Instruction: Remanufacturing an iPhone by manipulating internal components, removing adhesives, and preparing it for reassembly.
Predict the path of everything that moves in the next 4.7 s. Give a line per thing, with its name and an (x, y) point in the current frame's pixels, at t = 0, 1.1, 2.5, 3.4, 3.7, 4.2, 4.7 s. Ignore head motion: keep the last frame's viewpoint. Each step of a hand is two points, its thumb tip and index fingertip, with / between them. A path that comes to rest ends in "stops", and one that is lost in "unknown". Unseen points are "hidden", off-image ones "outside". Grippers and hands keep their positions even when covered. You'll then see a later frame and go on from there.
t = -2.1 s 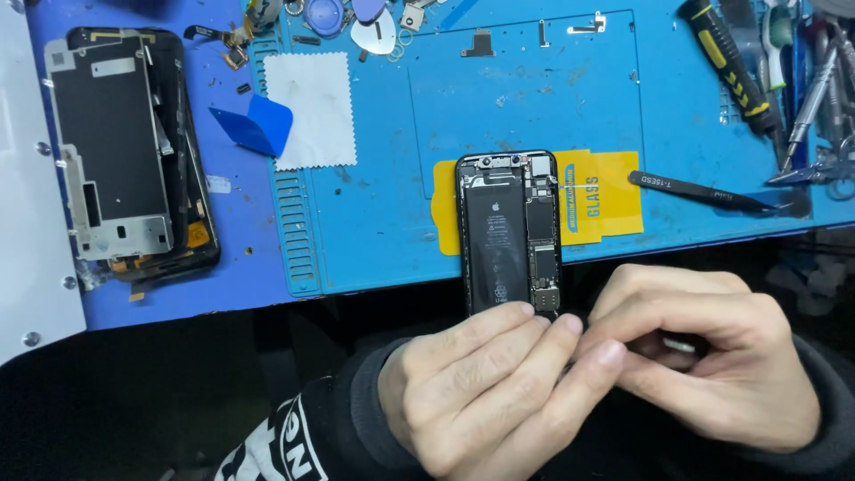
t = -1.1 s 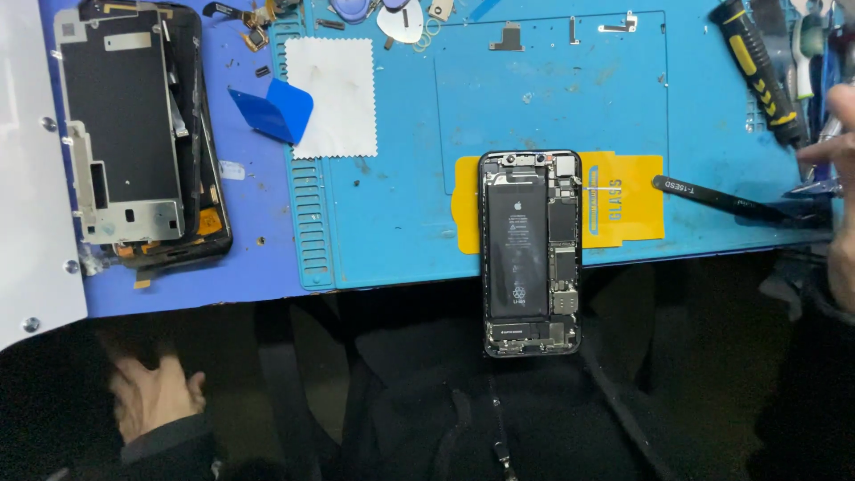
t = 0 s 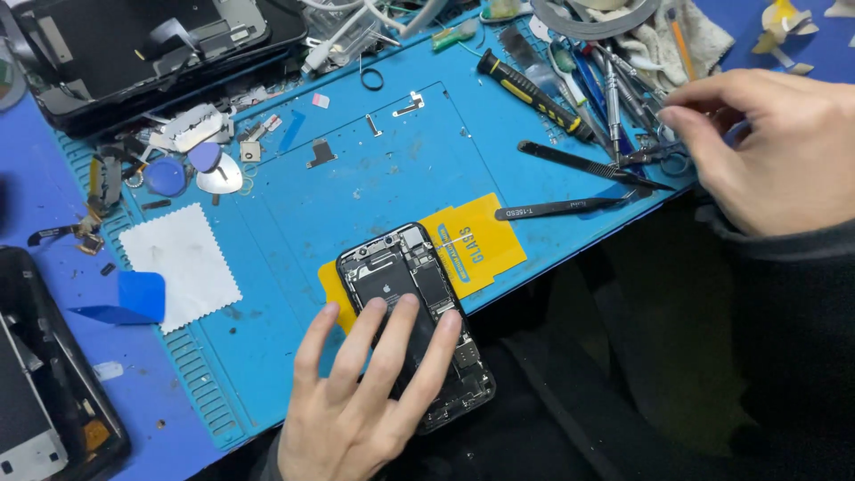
opened iPhone with exposed battery: (415, 327) (387, 335) (366, 339) stops
metal spatula pry tool: hidden hidden (490, 243) (483, 274) (487, 276) (473, 258) (454, 263)
left hand: (422, 361)/(451, 319) (366, 349)/(374, 307) (356, 352)/(356, 309) (355, 347)/(351, 309) stops
right hand: (679, 107)/(690, 95) (631, 144)/(617, 152) (428, 224)/(467, 216) (425, 249)/(442, 254) (430, 248)/(430, 258) (424, 240)/(428, 248) (410, 245)/(419, 248)

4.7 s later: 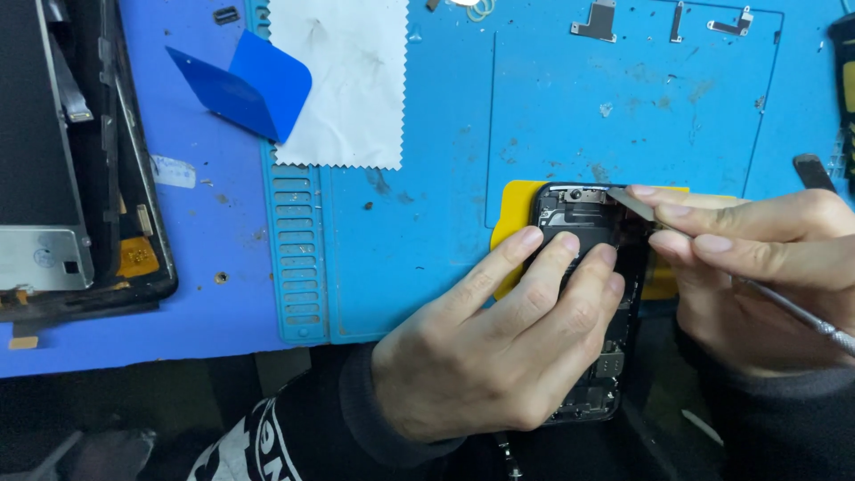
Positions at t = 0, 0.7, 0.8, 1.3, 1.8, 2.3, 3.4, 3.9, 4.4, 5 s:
metal spatula pry tool: (739, 277) (713, 279) (710, 281) (703, 279) (711, 268) (698, 266) (699, 260) (826, 246) (781, 272) (760, 274)
left hand: (596, 316)/(609, 273) (583, 324)/(603, 266) (582, 325)/(600, 269) (582, 325)/(596, 270) (584, 321)/(602, 263) (589, 320)/(601, 266) (589, 320)/(607, 263) (604, 308)/(625, 266) stops
right hand: (669, 217)/(695, 231) (640, 219)/(648, 238) (631, 222)/(643, 234) (646, 227)/(641, 223) (638, 222)/(669, 225) (623, 222)/(658, 225) (610, 220)/(628, 226) (800, 239)/(797, 236) (697, 214)/(716, 231) (670, 219)/(693, 230)

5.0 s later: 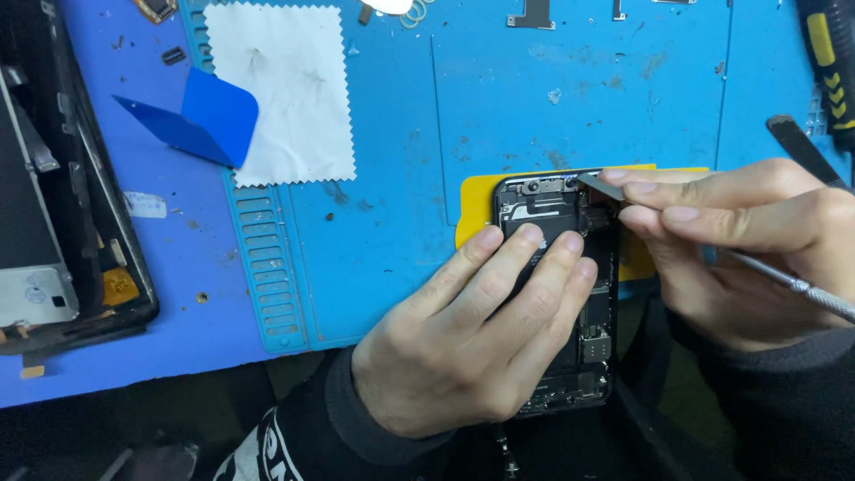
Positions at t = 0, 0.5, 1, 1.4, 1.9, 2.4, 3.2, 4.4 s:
opened iPhone with exposed battery: (553, 293) (554, 294) (547, 293) (548, 290) (551, 287) (552, 286) (555, 286) (589, 308)
metal spatula pry tool: (728, 250) (706, 256) (750, 192) (745, 282) (718, 279) (716, 283) (780, 212) (836, 197)
black curved ESD tweezers: hidden hidden (741, 215) (741, 215) (741, 215) (741, 215) (741, 215) (779, 217)
left hand: (568, 302)/(589, 258) (563, 306)/(587, 259) (561, 298)/(579, 259) (561, 299)/(585, 253) (561, 299)/(590, 254) (564, 296)/(587, 253) (564, 298)/(594, 254) (563, 312)/(623, 268)
right hand: (636, 200)/(659, 210) (616, 207)/(645, 212) (748, 193)/(755, 200) (688, 220)/(700, 227) (653, 232)/(653, 220) (650, 224)/(650, 223) (771, 226)/(775, 207) (793, 250)/(781, 203)

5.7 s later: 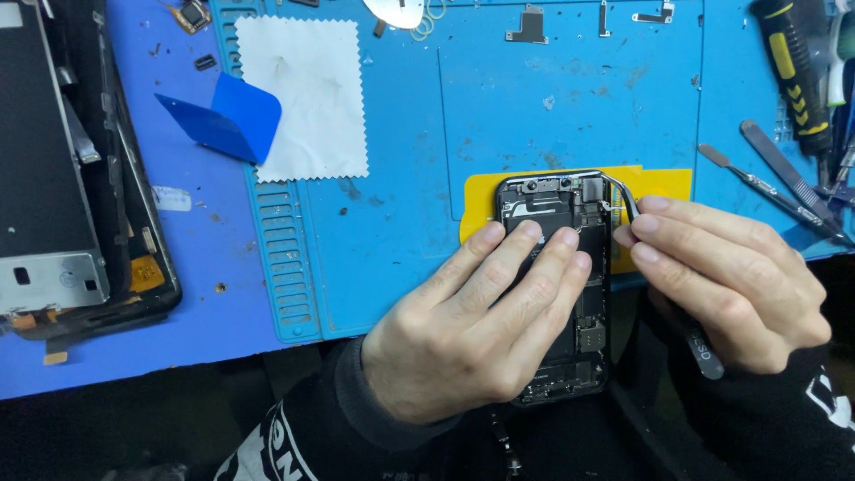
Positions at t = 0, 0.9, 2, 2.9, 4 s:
opened iPhone with exposed battery: (552, 287) (551, 283) (549, 278) (519, 276) (485, 232)
black curved ESD tweezers: (664, 278) (653, 271) (751, 270) (792, 356) (852, 158)
small white adhesive liner strip: (554, 176) (550, 174) (644, 124) hidden hidden
left hand: (553, 301)/(580, 254) (551, 297)/(577, 253) (547, 308)/(577, 261) (485, 392)/(541, 354) (42, 340)/(14, 321)
right hand: (624, 239)/(643, 233) (621, 242)/(631, 233) (692, 223)/(728, 228) (682, 326)/(749, 326) (833, 165)/(833, 164)

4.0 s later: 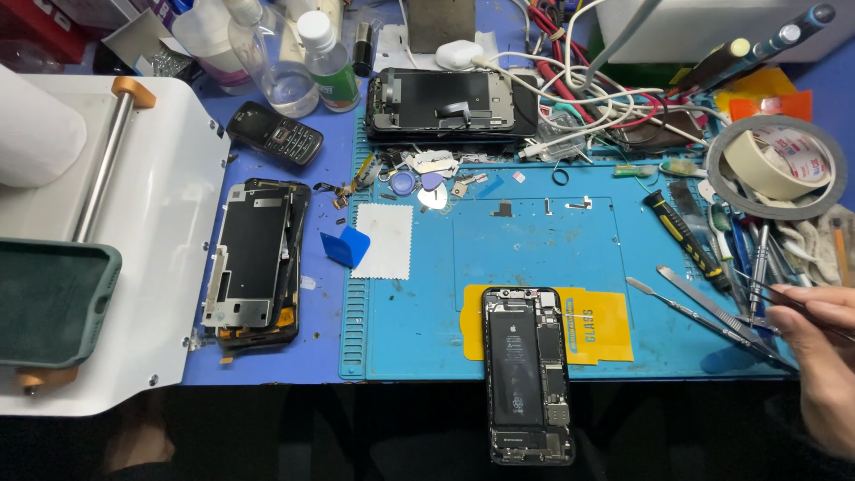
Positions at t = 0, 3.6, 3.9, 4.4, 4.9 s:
black curved ESD tweezers: (798, 306) (763, 278) (765, 278) (762, 280) (766, 288)
right hand: (783, 310)/(787, 311) (739, 282)/(745, 271) (741, 285)/(746, 271) (739, 286)/(745, 273) (744, 295)/(747, 285)

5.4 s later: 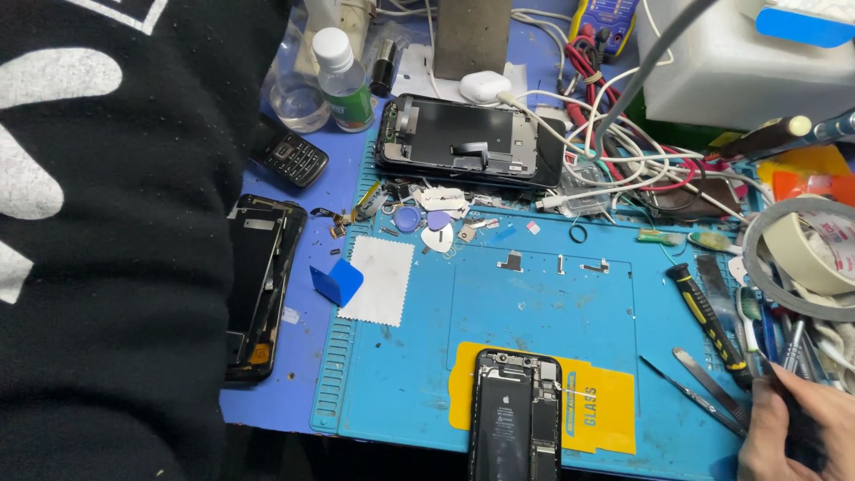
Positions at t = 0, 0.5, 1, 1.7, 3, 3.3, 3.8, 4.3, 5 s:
opened iPhone with exposed battery: (516, 428) (516, 428) (516, 428) (516, 428) outside outside outside outside outside
black curved ESD tweezers: (795, 412) (791, 403) (772, 392) (729, 422) stops
right hand: (767, 404)/(775, 394) (763, 397)/(771, 387) (761, 387)/(765, 371) outside/(794, 480) outside outside outside/(733, 446) (667, 477)/(654, 440) outside

